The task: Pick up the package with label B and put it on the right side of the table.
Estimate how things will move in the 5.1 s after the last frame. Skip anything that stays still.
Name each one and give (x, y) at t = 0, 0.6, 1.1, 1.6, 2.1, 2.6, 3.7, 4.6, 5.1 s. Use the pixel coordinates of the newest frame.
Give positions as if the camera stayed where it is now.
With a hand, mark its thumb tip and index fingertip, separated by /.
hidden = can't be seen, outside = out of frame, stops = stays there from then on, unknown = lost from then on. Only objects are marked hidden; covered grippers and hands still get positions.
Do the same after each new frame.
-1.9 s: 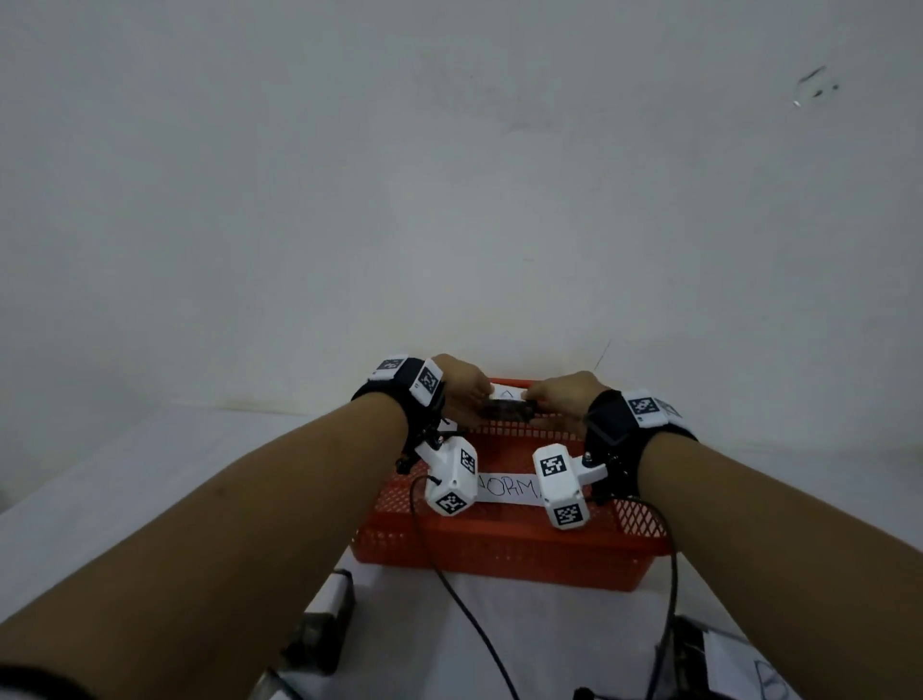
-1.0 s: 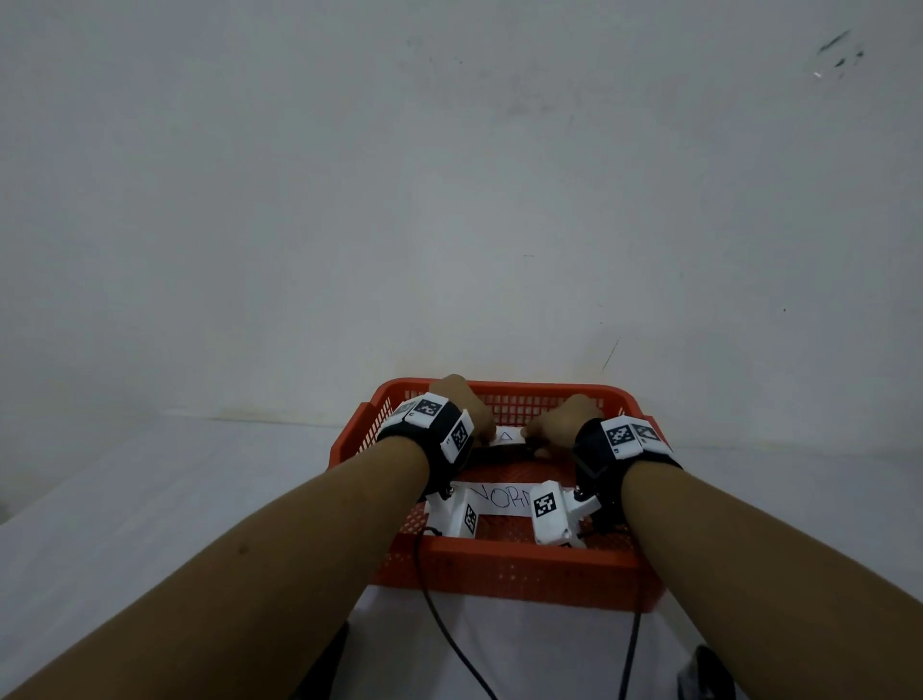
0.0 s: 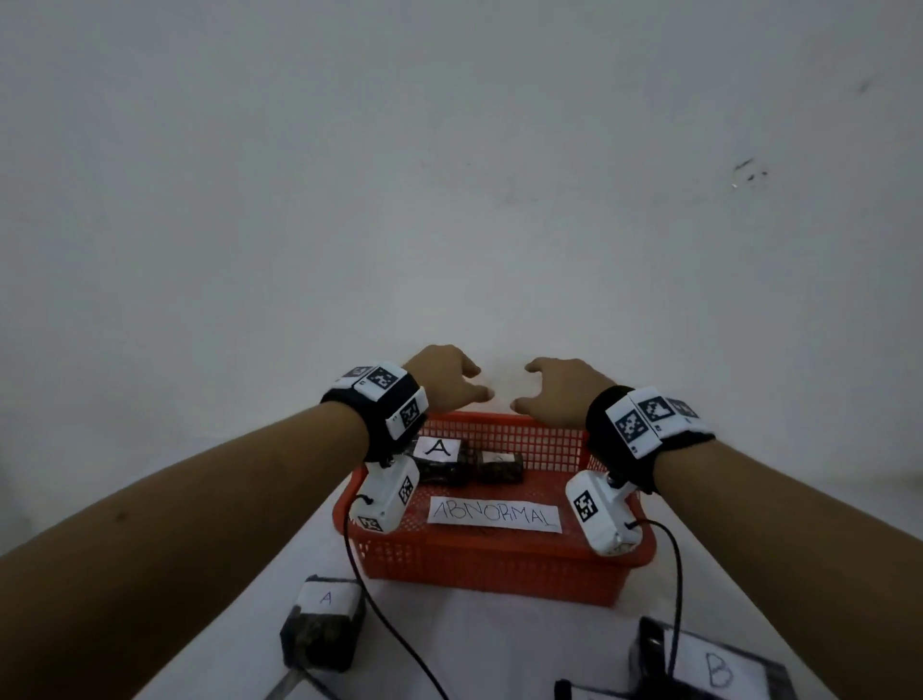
large dark package labeled B: (714, 667) (714, 667) (696, 656) (701, 643) (701, 581) (675, 591) (620, 618) (637, 641) (640, 644)
left hand: (495, 389)/(475, 367) (587, 598)/(573, 544) outside/(641, 645) outside/(667, 634) (715, 607)/(678, 559) (686, 646)/(672, 597) (609, 670)/(606, 621) outside/(609, 625) (609, 678)/(610, 644)
right hand: (513, 403)/(529, 363) (620, 579)/(624, 464) outside/(738, 610) outside/(739, 657) (756, 612)/(751, 576) (754, 630)/(710, 589) (665, 688)/(641, 626) outside/(669, 638) outside/(670, 644)

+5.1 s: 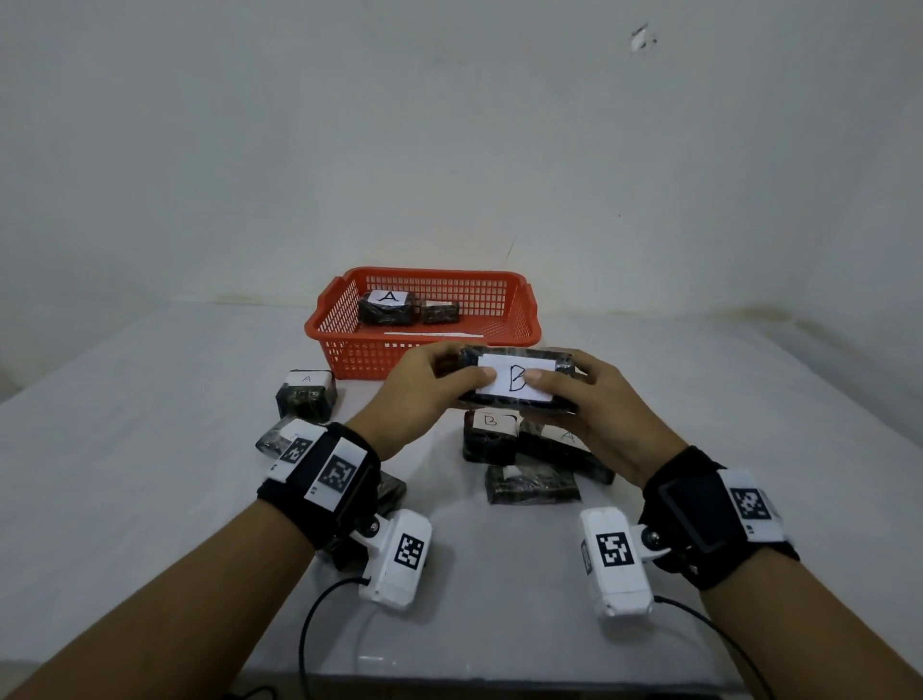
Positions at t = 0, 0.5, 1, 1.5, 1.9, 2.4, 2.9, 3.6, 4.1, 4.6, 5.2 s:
large dark package labeled B: (516, 378) (510, 381) (509, 380) (513, 381) (512, 385) (512, 381) (516, 381) (510, 389) (516, 394) (519, 401) (513, 409)
left hand: (485, 372)/(490, 362) (479, 367)/(486, 359) (478, 360)/(488, 355) (492, 402)/(488, 348) (478, 383)/(483, 366) (482, 366)/(487, 362) (486, 371)/(492, 366) (482, 382)/(489, 372) (486, 374)/(492, 364) (484, 388)/(493, 369) (488, 410)/(492, 379)
right hand: (529, 370)/(525, 358) (516, 386)/(516, 366) (527, 378)/(518, 363) (535, 367)/(525, 373) (526, 372)/(521, 365) (516, 389)/(519, 363) (517, 392)/(525, 363) (529, 376)/(525, 374) (524, 398)/(527, 377) (530, 392)/(530, 378) (525, 399)/(532, 368)

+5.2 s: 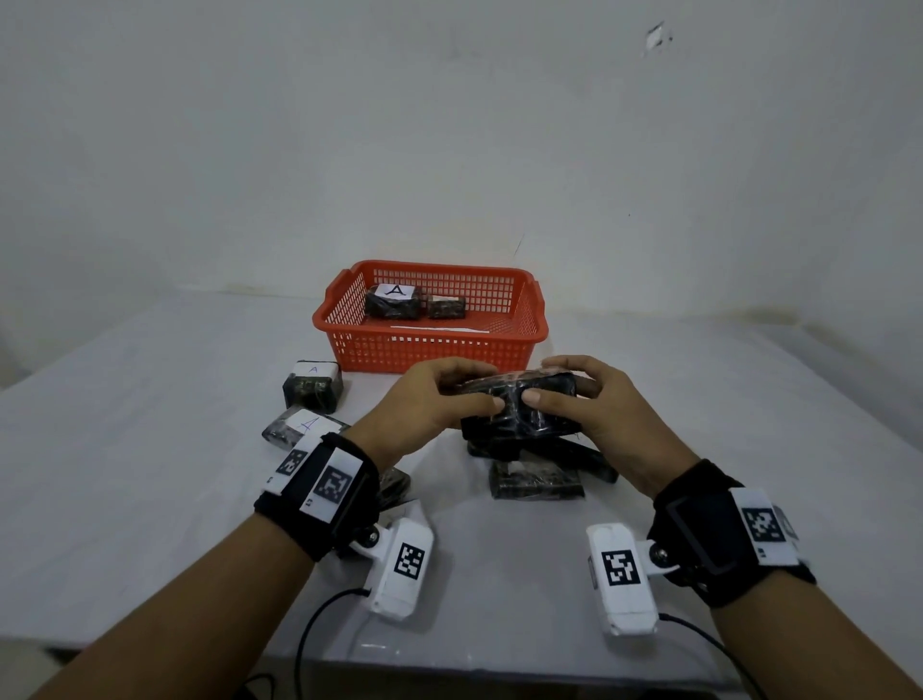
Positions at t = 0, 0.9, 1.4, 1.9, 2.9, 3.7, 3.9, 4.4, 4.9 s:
large dark package labeled B: (519, 404) (541, 380) (518, 397) (525, 394) (530, 390) (544, 396) (546, 387) (536, 398) (542, 407)
left hand: (494, 405)/(498, 374) (523, 406)/(516, 355) (504, 376)/(516, 384) (515, 382)/(502, 348) (525, 437)/(506, 346) (537, 426)/(526, 350) (536, 379)/(533, 373) (528, 380)/(537, 387) (542, 389)/(548, 400)
right hand: (532, 394)/(539, 364) (538, 373)/(528, 362) (532, 379)/(515, 369) (519, 400)/(524, 360) (546, 372)/(531, 355) (554, 371)/(538, 378) (559, 370)/(547, 363) (545, 382)/(535, 369) (544, 384)/(538, 381)

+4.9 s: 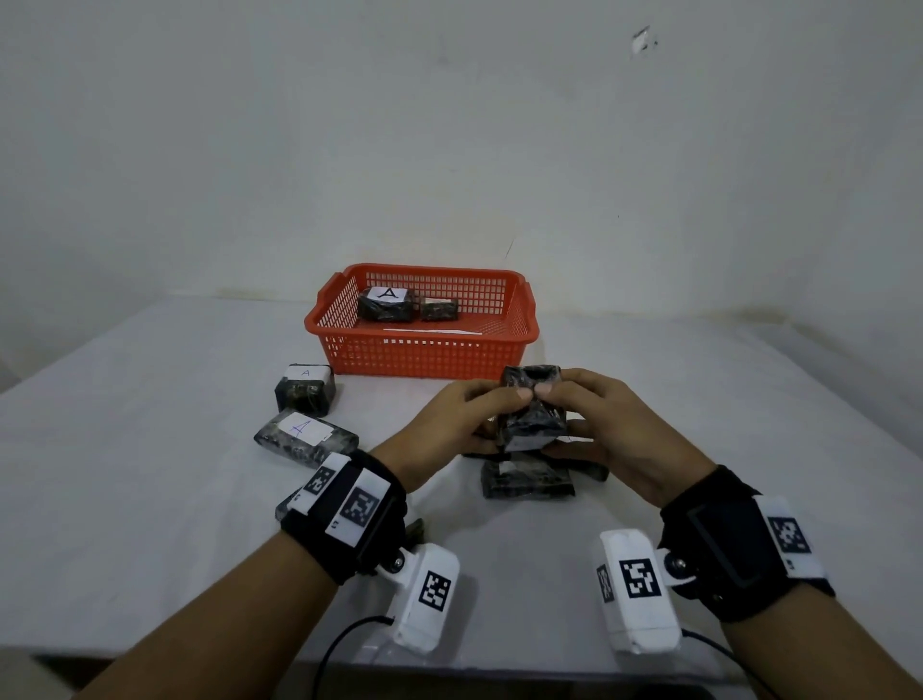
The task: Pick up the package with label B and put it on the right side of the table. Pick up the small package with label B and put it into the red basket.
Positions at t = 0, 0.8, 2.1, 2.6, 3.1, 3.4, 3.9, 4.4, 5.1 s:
large dark package labeled B: (531, 407) (589, 385) (704, 360) stops
small dark package labeled B: (485, 447) (485, 447) (485, 447) (485, 447) (485, 447) (485, 447) (485, 447) (492, 429) (484, 354)
left hand: (531, 389)/(538, 400) (550, 359)/(557, 376) (678, 350)/(674, 356) (687, 346)/(668, 358) (680, 335)/(659, 341) (661, 317)/(639, 320) (498, 376)/(485, 363) (483, 446)/(478, 418) (468, 375)/(480, 348)
right hand: (533, 384)/(527, 382) (605, 386)/(591, 377) (713, 349)/(715, 366) (715, 345)/(729, 367) (743, 328)/(751, 340) (683, 318)/(701, 305) (506, 392)/(510, 343) (492, 446)/(494, 412) (478, 370)/(491, 329)

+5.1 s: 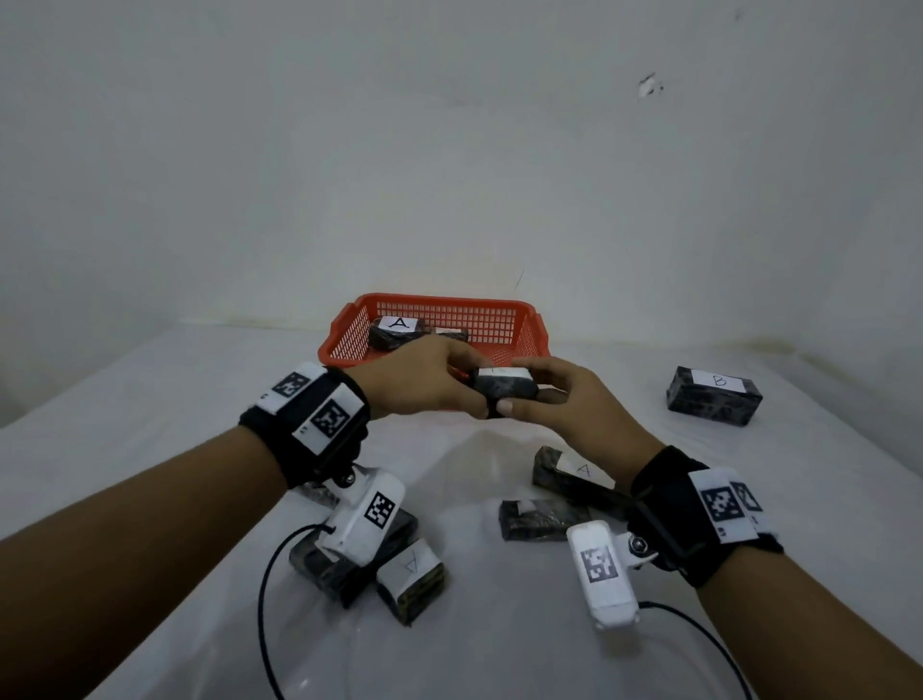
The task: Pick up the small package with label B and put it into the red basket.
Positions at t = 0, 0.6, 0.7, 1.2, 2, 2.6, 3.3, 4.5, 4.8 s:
small dark package labeled B: (503, 390) (476, 406) (473, 410) (480, 412) (481, 427) (485, 432) stops
left hand: (488, 412)/(499, 384) (462, 411)/(479, 392) (460, 410)/(473, 394) (467, 412)/(480, 392) (468, 435)/(479, 397) (467, 428)/(470, 397) (462, 424)/(469, 403) (467, 439)/(468, 408) (466, 439)/(464, 406)
right hand: (499, 407)/(509, 364) (494, 404)/(489, 378) (487, 412)/(483, 385) (491, 409)/(486, 387) (489, 439)/(492, 398) (498, 430)/(491, 407) (488, 438)/(485, 413) (495, 432)/(494, 410) (493, 445)/(493, 408)

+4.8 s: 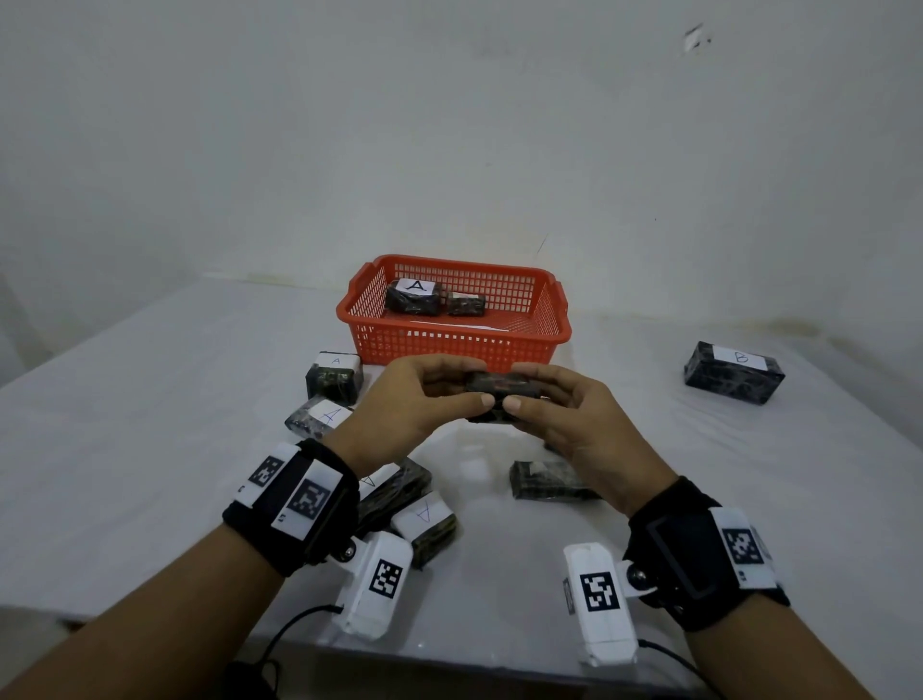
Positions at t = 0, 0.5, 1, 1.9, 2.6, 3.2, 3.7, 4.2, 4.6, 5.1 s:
small dark package labeled B: (503, 397) (504, 395) (505, 400) (507, 417) (510, 412) (506, 394) (510, 400) (511, 399) (515, 404) (514, 396)
left hand: (482, 398)/(482, 366) (490, 400)/(488, 366) (491, 432)/(492, 369) (487, 406)/(497, 380) (491, 408)/(500, 372) (488, 421)/(485, 373) (490, 410)/(492, 377) (490, 425)/(495, 372) (508, 425)/(503, 353) (510, 408)/(510, 364)
right hand: (510, 404)/(511, 370) (515, 409)/(516, 371) (521, 400)/(513, 383) (519, 397)/(511, 388) (520, 403)/(520, 375) (522, 393)/(508, 379) (518, 415)/(515, 380) (520, 432)/(521, 378) (525, 399)/(524, 371) (537, 385)/(517, 385)

